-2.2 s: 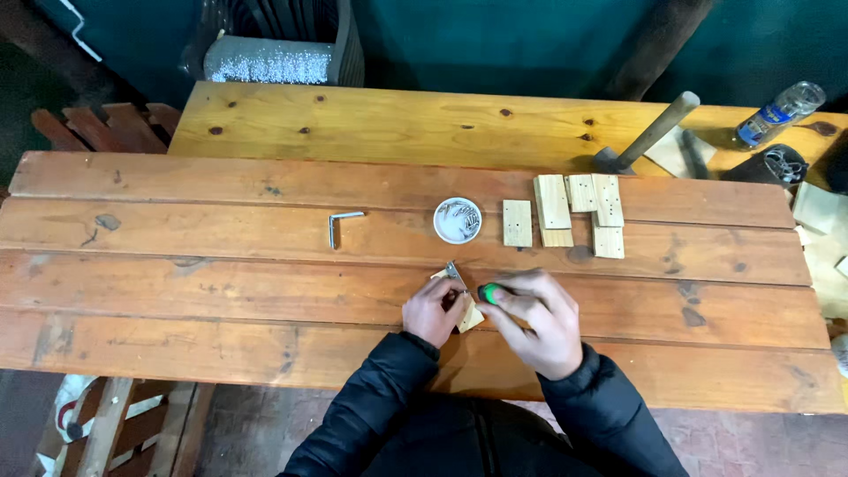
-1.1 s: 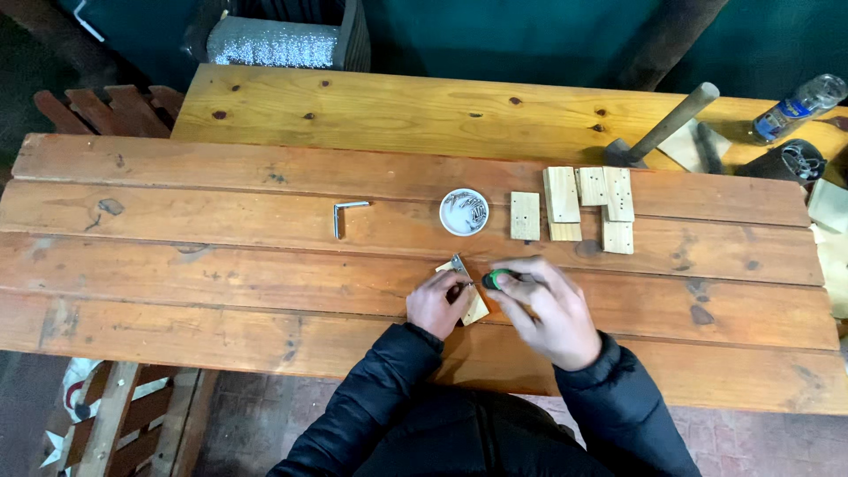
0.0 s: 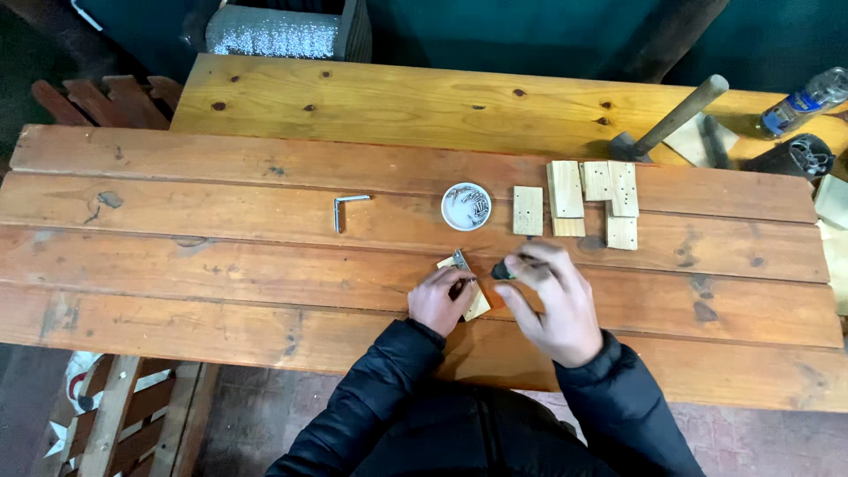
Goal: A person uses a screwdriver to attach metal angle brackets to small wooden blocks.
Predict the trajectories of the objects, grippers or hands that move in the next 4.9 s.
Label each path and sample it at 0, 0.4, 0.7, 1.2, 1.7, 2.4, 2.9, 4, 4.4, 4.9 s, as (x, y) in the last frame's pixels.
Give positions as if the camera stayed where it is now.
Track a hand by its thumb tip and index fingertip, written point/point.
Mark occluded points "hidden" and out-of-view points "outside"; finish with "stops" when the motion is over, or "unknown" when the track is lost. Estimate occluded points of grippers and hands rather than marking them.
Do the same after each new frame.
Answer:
screwdriver with green and black handle: (500, 272) (498, 276) (478, 280) (474, 275) (485, 279) (485, 271) hidden (482, 271) (484, 268) (492, 268)
left hand: (471, 283)/(474, 278) (471, 287)/(468, 275) (469, 302)/(467, 276) (460, 317)/(464, 278) (461, 314)/(463, 274) (462, 305)/(464, 274) (462, 296)/(463, 275) stops
right hand: (501, 281)/(506, 257) (542, 267)/(524, 271) (504, 281)/(506, 293) (511, 279)/(527, 302) (515, 296)/(520, 306) (511, 293)/(510, 302) (502, 286)/(505, 302) (519, 274)/(505, 280) (521, 260)/(522, 278) (498, 266)/(520, 267)

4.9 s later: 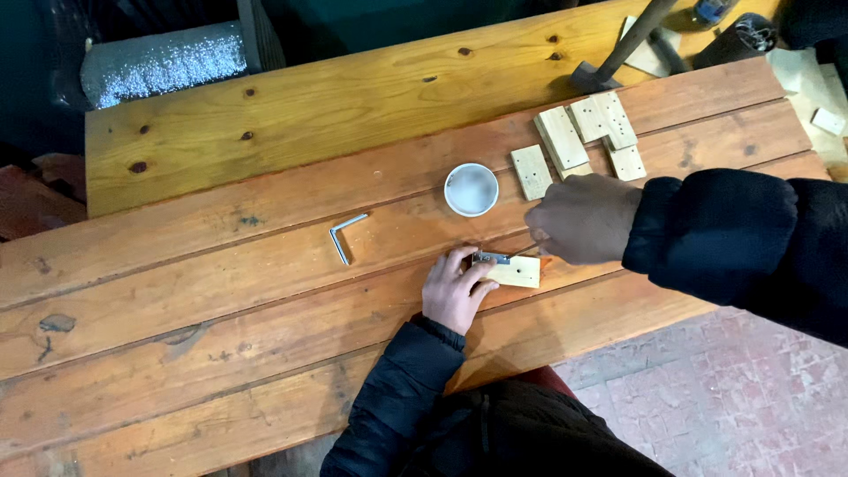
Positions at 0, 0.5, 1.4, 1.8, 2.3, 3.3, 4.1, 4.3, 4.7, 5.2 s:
right hand: (539, 243)/(562, 236) (566, 230)/(568, 248) (560, 257)/(539, 235) (556, 240)/(556, 252) (555, 228)/(569, 244) (536, 234)/(539, 247) (546, 228)/(563, 242) (537, 234)/(558, 234) (557, 250)/(554, 223) (538, 227)/(544, 242)

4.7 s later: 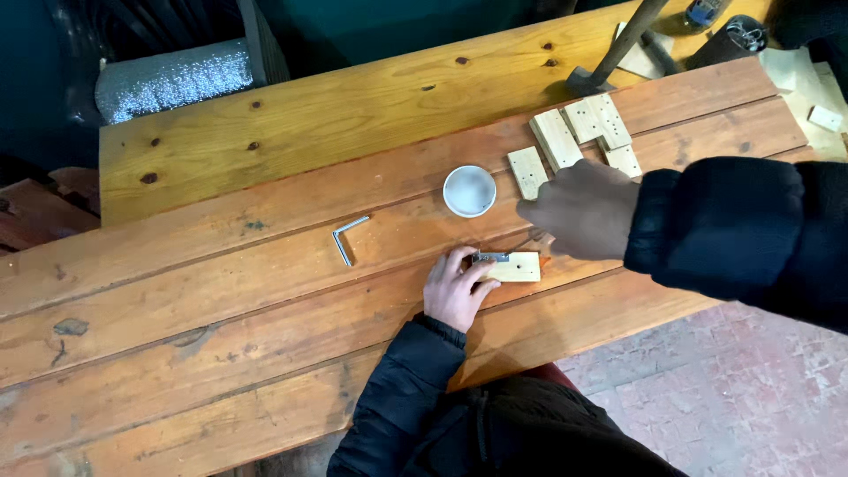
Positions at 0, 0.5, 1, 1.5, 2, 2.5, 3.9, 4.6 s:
screwdriver with green and black handle: (533, 238) (530, 240) (527, 242) (528, 207) (494, 238) (490, 239) (567, 262) (543, 258)
small wooden block with drilled holes: (509, 268) (508, 269) (509, 268) (508, 268) (504, 271) (506, 271) (477, 270) (478, 271)
right hand: (554, 245)/(550, 219) (534, 222)/(540, 236) (552, 223)/(555, 222) (534, 242)/(553, 232) (512, 257)/(521, 248) (508, 259)/(518, 249) (581, 268)/(600, 258) (559, 253)/(587, 253)

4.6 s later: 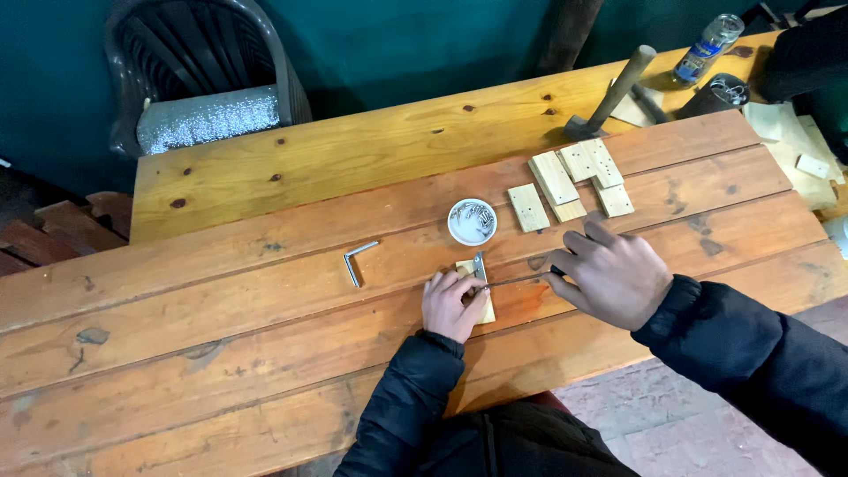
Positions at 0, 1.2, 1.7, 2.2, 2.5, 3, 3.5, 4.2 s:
screwdriver with green and black handle: (535, 277) (497, 282) (499, 277) (495, 276) (487, 277) hidden hidden (507, 266)
small wooden block with drilled holes: (477, 293) (476, 292) (474, 291) (479, 294) (480, 297) (491, 295) stops
left hand: (486, 294)/(483, 289) (483, 290)/(480, 290) (482, 289)/(479, 289) (479, 295)/(482, 284) (462, 302)/(474, 285) (488, 309)/(480, 278) stops
right hand: (550, 272)/(576, 273) (529, 280)/(537, 291) (529, 263)/(542, 277) (531, 265)/(506, 261) (513, 265)/(524, 282) (518, 257)/(528, 277) (515, 257)/(534, 281) (515, 252)/(534, 253)

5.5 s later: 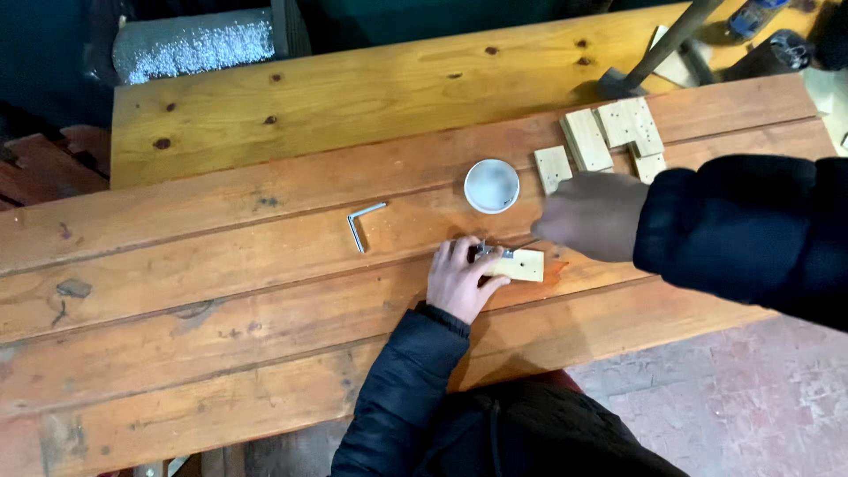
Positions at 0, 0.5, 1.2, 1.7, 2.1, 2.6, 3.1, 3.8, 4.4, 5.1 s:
screwdriver with green and black handle: (531, 242) (533, 239) (532, 242) (550, 238) (550, 240) (528, 243) (540, 255) (542, 248) (536, 243) (534, 238)
right hand: (554, 233)/(571, 234) (564, 222)/(575, 227) (572, 250)/(547, 242) (564, 232)/(560, 242) (587, 242)/(568, 234) (571, 242)/(577, 252) (587, 275)/(598, 282) (574, 258)/(564, 255) (578, 249)/(541, 242) (571, 237)/(580, 240)

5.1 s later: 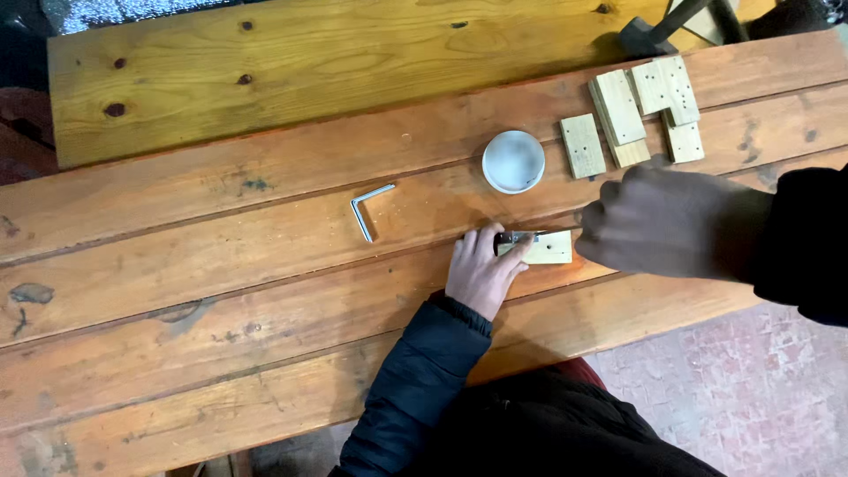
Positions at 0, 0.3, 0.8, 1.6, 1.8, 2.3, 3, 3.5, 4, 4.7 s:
screwdriver with green and black handle: (571, 231) (565, 231) (572, 231) (580, 222) (592, 225) (570, 231) (570, 231) (564, 228) (570, 227) (575, 232)
right hand: (615, 230)/(626, 234) (614, 240)/(633, 228) (636, 227)/(608, 232) (589, 223)/(588, 223) (622, 242)/(608, 215) (616, 226)/(624, 239) (624, 243)/(589, 236) (612, 234)/(581, 219) (621, 216)/(638, 224) (631, 240)/(586, 232)

